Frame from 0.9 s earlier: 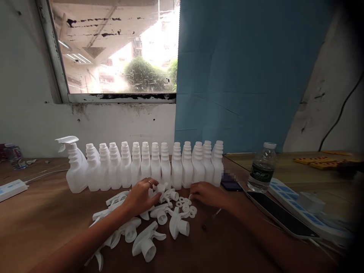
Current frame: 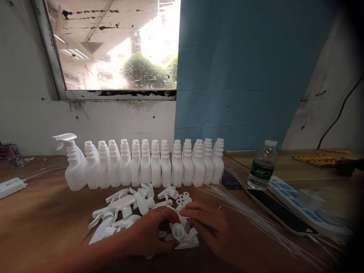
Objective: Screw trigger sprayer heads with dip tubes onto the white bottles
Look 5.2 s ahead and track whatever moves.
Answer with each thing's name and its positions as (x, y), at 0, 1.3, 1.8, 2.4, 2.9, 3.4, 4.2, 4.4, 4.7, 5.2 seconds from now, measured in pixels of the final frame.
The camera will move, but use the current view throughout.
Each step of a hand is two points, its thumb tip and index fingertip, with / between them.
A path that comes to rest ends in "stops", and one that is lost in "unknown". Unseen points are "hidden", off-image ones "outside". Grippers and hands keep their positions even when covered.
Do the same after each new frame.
white trigger sprayer head: (177, 229) (174, 228) (180, 223) (181, 225) (181, 229) (180, 230) (176, 232) (176, 232) (181, 232) (181, 210)
thin translucent dip tube: hidden hidden hidden (245, 190) (219, 155) (185, 176) (176, 176) (177, 176) (182, 179) (160, 194)
small white ring gasket: (182, 215) (176, 225) hidden hidden hidden hidden hidden hidden hidden hidden
left hand: (174, 246)/(177, 226) (175, 240)/(175, 237) (173, 242)/(174, 232) (175, 243)/(180, 229) (178, 245)/(183, 227) (177, 245)/(183, 230) (177, 243)/(182, 236) (177, 243)/(181, 236) (177, 244)/(179, 235) (171, 219)/(171, 200)
right hand: (192, 219)/(180, 216) (184, 233)/(175, 234) (221, 196)/(215, 194) (255, 193)/(254, 197) (203, 176)/(197, 189) (187, 182)/(190, 205) (177, 186)/(180, 206) (176, 187)/(178, 208) (180, 194)/(179, 210) (187, 218)/(190, 212)

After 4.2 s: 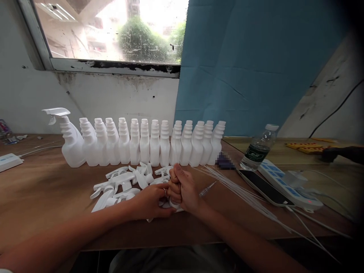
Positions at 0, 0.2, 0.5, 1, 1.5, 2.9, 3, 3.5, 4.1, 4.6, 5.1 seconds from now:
white trigger sprayer head: (171, 203) (171, 204) (175, 203) (179, 185) (207, 174) (242, 173) (243, 173) (240, 172) (215, 160) (195, 134) (180, 140)
white plastic bottle: (90, 144) (90, 144) (90, 144) (90, 144) (89, 143) (120, 155) (120, 155) (121, 156) (160, 165) (191, 177) (186, 186)
thin translucent dip tube: (176, 155) (176, 155) (182, 157) (159, 171) (186, 113) (190, 176) (190, 176) (187, 176) hidden hidden hidden
left hand: (173, 211)/(177, 206) (173, 211)/(177, 206) (173, 212)/(174, 205) (169, 192)/(170, 176) (90, 133)/(77, 121) (125, 159)/(137, 149) (126, 159)/(138, 150) (126, 159)/(139, 151) (161, 172)/(179, 157) (181, 183)/(187, 159) (182, 189)/(185, 167)
right hand: (177, 163)/(178, 182) (176, 164)/(176, 183) (179, 170)/(177, 184) (184, 191)/(186, 186) (203, 180)/(214, 180) (250, 169)/(244, 165) (252, 169)/(245, 165) (250, 170)/(245, 164) (233, 161)/(216, 148) (188, 136)/(186, 121) (174, 155)/(173, 138)

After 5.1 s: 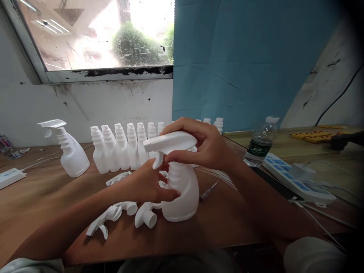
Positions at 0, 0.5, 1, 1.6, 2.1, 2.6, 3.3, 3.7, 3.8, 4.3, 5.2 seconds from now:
white plastic bottle: (180, 191) (178, 191) (171, 196) (170, 198) (170, 198) (171, 199) (172, 200) (174, 200) (174, 200) (174, 201) (177, 202)
left hand: (181, 193)/(182, 169) (168, 141)/(170, 127) (166, 138)/(164, 140) (168, 141)/(161, 144) (169, 142)/(161, 145) (169, 143)/(161, 146) (170, 143)/(161, 146) (149, 135)/(156, 132) (144, 146)/(149, 143) (162, 199)/(167, 193) (163, 205)/(164, 191)
right hand: (166, 159)/(165, 142) (166, 159)/(180, 144) (173, 151)/(165, 164) (175, 161)/(164, 161) (181, 159)/(165, 162) (175, 162)/(163, 161) (181, 158)/(166, 163) (182, 158)/(167, 163) (182, 158)/(164, 161) (174, 165)/(164, 170) (175, 167)/(158, 167)

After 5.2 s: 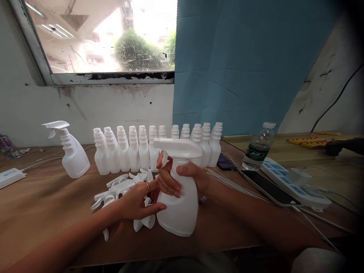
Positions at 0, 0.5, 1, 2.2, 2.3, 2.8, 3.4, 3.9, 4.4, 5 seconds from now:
white trigger sprayer head: (177, 149) (177, 149) hidden (67, 125) (67, 126) stops
white trigger sprayer head: hidden hidden (176, 194) (176, 194) (176, 194) (176, 194) (176, 194) (176, 194) (176, 194) (184, 213)
white plastic bottle: (179, 203) (178, 206) hidden (82, 156) (83, 156) (86, 157) stops
left hand: (164, 207)/(165, 193) (166, 215)/(164, 195) unknown
right hand: (178, 169)/(160, 169) (178, 167)/(153, 160) (214, 190)/(204, 174) (212, 202)/(205, 200) (212, 202)/(205, 201) (212, 201)/(204, 201) (211, 202)/(204, 201) (206, 200)/(200, 203) (193, 217)/(183, 203) (195, 218)/(181, 209)

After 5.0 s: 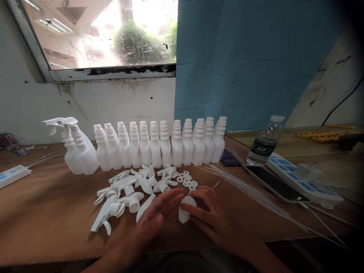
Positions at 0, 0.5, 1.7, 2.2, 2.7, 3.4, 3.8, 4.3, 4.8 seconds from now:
white trigger sprayer head: (186, 209) (182, 213) stops
small white ring gasket: (193, 184) (193, 184) (188, 203) (181, 205) (182, 206) (181, 207) hidden hidden hidden
left hand: (160, 209)/(178, 190) (184, 235)/(188, 209) unknown
right hand: (197, 214)/(182, 205) (196, 199)/(189, 186) (195, 206)/(189, 205) (189, 218)/(180, 209) (187, 220)/(185, 213) (186, 216)/(183, 212) (186, 223)/(177, 208) (255, 193)/(254, 199) (264, 179)/(266, 176)

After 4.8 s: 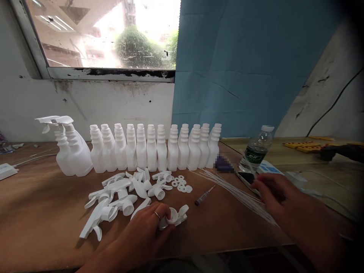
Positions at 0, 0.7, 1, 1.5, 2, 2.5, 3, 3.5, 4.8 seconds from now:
white trigger sprayer head: (175, 217) (174, 217) (173, 217) (171, 218) (168, 218) (188, 201) (214, 180) (232, 180) (275, 175)
white plastic bottle: (97, 150) (97, 150) (97, 150) (97, 150) (97, 150) (97, 150) (95, 150) (94, 149) (179, 218)
thin translucent dip tube: (252, 171) (226, 175) (209, 170) (193, 169) (171, 182) (174, 185) (175, 161) (181, 168) hidden
left hand: (167, 225)/(168, 221) (169, 227)/(175, 212) (168, 228)/(176, 208) (169, 228)/(176, 210) (170, 226)/(176, 214) (147, 195)/(147, 176) unknown
right hand: (255, 185)/(257, 183) (189, 204)/(190, 211) (175, 203)/(178, 211) (172, 207)/(176, 213) (169, 211)/(176, 216) (186, 212)/(189, 200) (209, 185)/(211, 174) (229, 183)/(224, 176) (238, 184)/(240, 153)

